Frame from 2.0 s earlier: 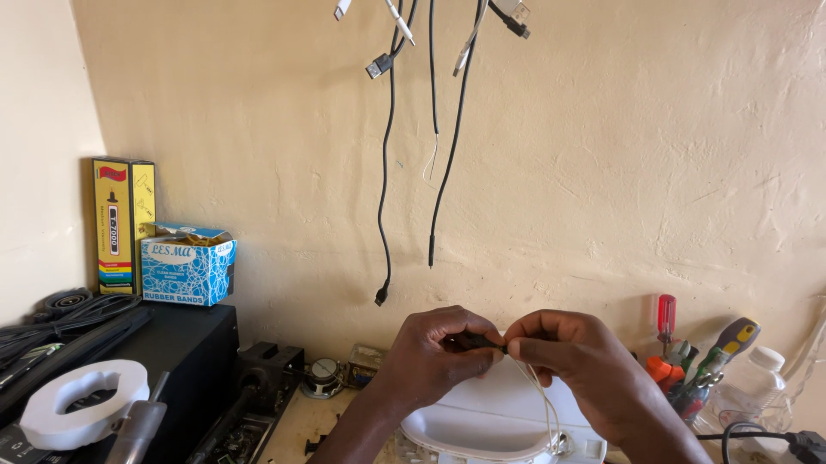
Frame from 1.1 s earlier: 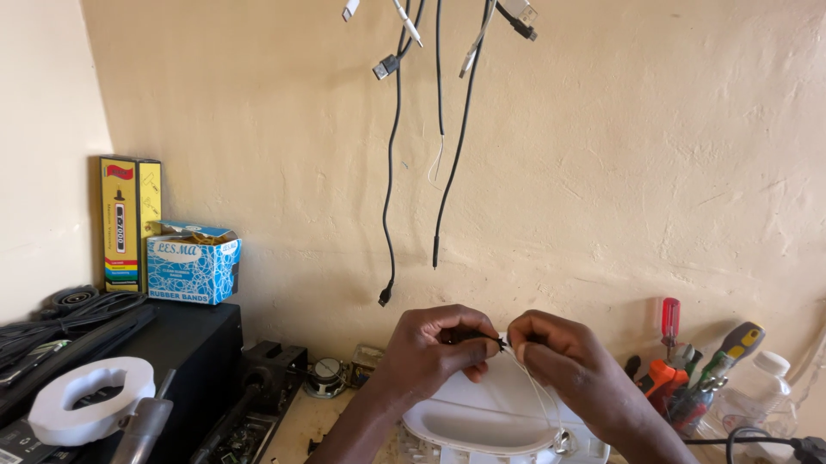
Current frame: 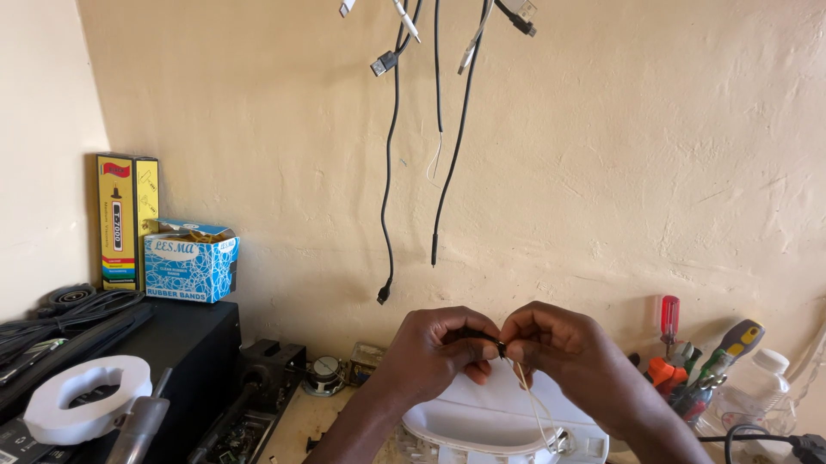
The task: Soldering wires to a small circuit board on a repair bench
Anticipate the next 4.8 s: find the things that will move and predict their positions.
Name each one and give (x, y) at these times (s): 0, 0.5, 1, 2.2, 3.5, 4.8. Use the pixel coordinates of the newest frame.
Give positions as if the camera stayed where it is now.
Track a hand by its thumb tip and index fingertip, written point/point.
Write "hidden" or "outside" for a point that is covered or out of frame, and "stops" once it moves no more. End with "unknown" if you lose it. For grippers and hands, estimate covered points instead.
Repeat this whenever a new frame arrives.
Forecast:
left hand: (489, 349)/(502, 342) (482, 351)/(501, 351) (472, 350)/(497, 345) (474, 350)/(496, 349) (482, 350)/(494, 351) (483, 350)/(492, 349)
right hand: (508, 349)/(503, 349) (509, 362)/(504, 366) (507, 355)/(498, 356) (512, 358)/(489, 364) (508, 356)/(503, 356) (506, 362)/(503, 362)

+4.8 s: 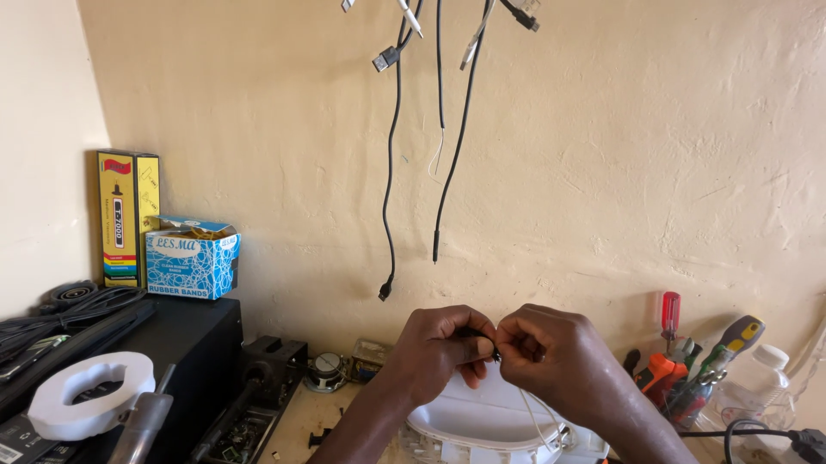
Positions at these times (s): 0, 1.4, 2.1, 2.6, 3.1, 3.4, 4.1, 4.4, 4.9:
small black circuit board: (488, 342) (482, 335) (508, 319) (507, 319) (519, 327) (518, 326) (514, 327) (507, 322) (501, 324)
pair of thin white wires: (534, 410) (525, 400) (509, 362) (527, 402) stops
left hand: (487, 347)/(496, 346) (489, 344)/(496, 337) (511, 348)/(516, 285) (502, 351)/(516, 293) (516, 348)/(510, 345) (519, 342)/(512, 346) (516, 360)/(515, 348) (511, 358)/(506, 355) (505, 357)/(499, 350)
right hand: (510, 359)/(507, 359) (502, 367)/(503, 378) (502, 361)/(498, 362) (508, 321)/(490, 292) (519, 319)/(511, 304) (520, 318)/(512, 303) (523, 317)/(504, 308) (521, 318)/(505, 304) (585, 427)/(571, 428)

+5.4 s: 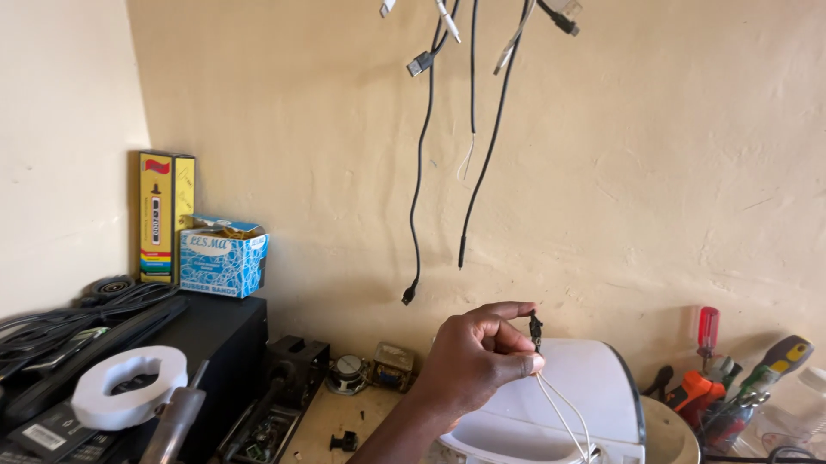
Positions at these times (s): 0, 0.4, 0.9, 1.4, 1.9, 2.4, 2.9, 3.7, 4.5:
small black circuit board: (536, 329) (535, 328) (534, 337) (534, 346) (535, 339) (535, 333) (541, 333) stops
small coil of solder wire: hidden (554, 309) (517, 325) (522, 341) (526, 332) (528, 336) (531, 319) (498, 332) (504, 340)
left hand: (540, 364)/(531, 359) (538, 363)/(521, 329) (539, 363)/(521, 326) (541, 368)/(554, 334) (546, 369)/(548, 325) (544, 369)/(544, 319) (523, 346)/(538, 324) (517, 332)/(514, 333) (540, 348)/(523, 357)
right hand: (499, 457)/(507, 453) (569, 314)/(551, 312) (529, 318)/(534, 314) (533, 318)/(514, 320) (544, 316)/(523, 309) (534, 335)/(517, 300) (543, 330)/(525, 302) (548, 327)/(531, 303) (544, 334)/(529, 311)

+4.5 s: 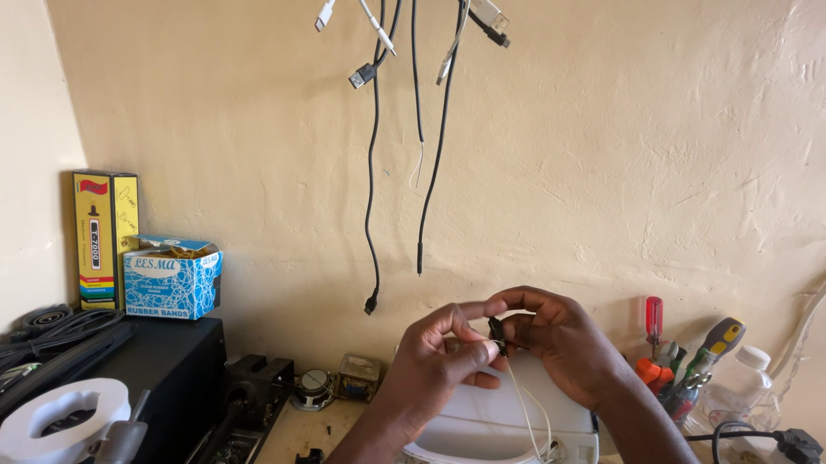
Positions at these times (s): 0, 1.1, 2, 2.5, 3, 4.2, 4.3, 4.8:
small black circuit board: (497, 331) (493, 340) (489, 335) (489, 334) (491, 338) (482, 338) (480, 338) (489, 339)
pair of thin white wires: (529, 403) (523, 400) (498, 358) hidden hidden hidden hidden hidden
left hand: (493, 346)/(477, 357) (487, 344)/(480, 351) (484, 345)/(474, 352) (483, 341)/(474, 348) (480, 347)/(471, 348) (486, 350)/(482, 354) (485, 351)/(483, 354) (489, 339)/(486, 342)
right hand: (501, 332)/(486, 312) (515, 335)/(503, 326) (508, 365)/(514, 378) (505, 363)/(510, 374) (512, 361)/(515, 372) (501, 354)/(495, 343) (501, 346)/(489, 345) (504, 348)/(500, 348)

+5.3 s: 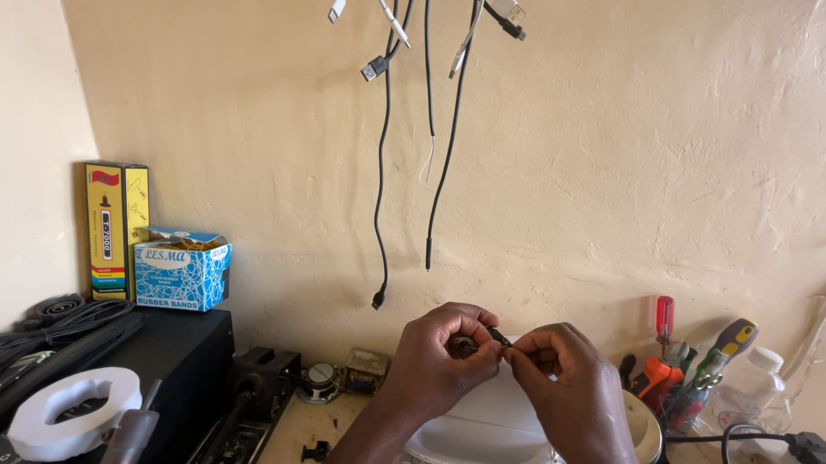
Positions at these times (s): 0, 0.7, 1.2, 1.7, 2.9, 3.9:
pair of thin white wires: (508, 361) (540, 420) (539, 416) (540, 419) (542, 420) (517, 349)
small coil of solder wire: (463, 345) (463, 348) (462, 346) (464, 347) (463, 350) (453, 327)
left hand: (495, 353)/(491, 356) (492, 353)/(488, 354) (490, 352)/(489, 355) (493, 355)/(493, 359) (491, 357)/(484, 359) (477, 319)/(476, 321)

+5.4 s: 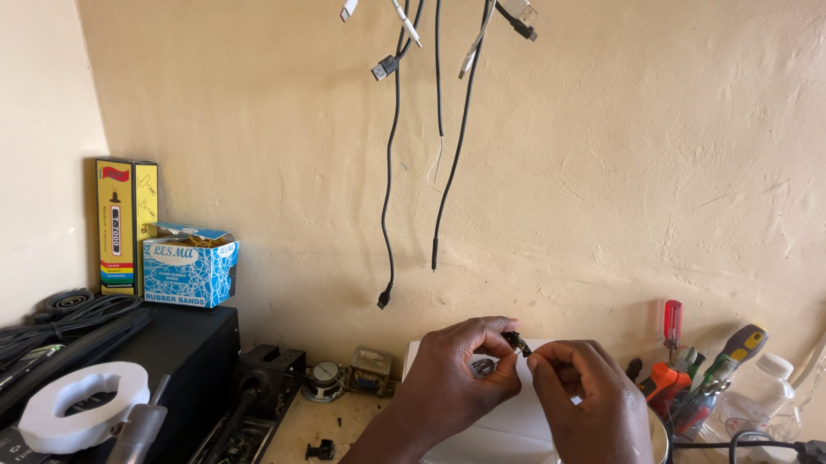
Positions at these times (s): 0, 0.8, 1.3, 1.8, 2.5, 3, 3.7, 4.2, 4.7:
black soldering iron: (234, 418) (202, 452) (204, 443) (638, 289) (652, 301) (639, 302) (634, 306) (628, 318) (622, 330)
left hand: (515, 366)/(518, 330) (508, 381)/(505, 365) (507, 374)/(506, 361) (508, 374)/(506, 363) (512, 367)/(511, 362) stops
right hand: (536, 360)/(533, 365) outside/(228, 443) (215, 411)/(233, 420) (708, 255)/(667, 274) (620, 283)/(631, 294) (604, 291)/(612, 300) (599, 291)/(611, 303) (592, 307)/(603, 320) (581, 325)/(601, 326)

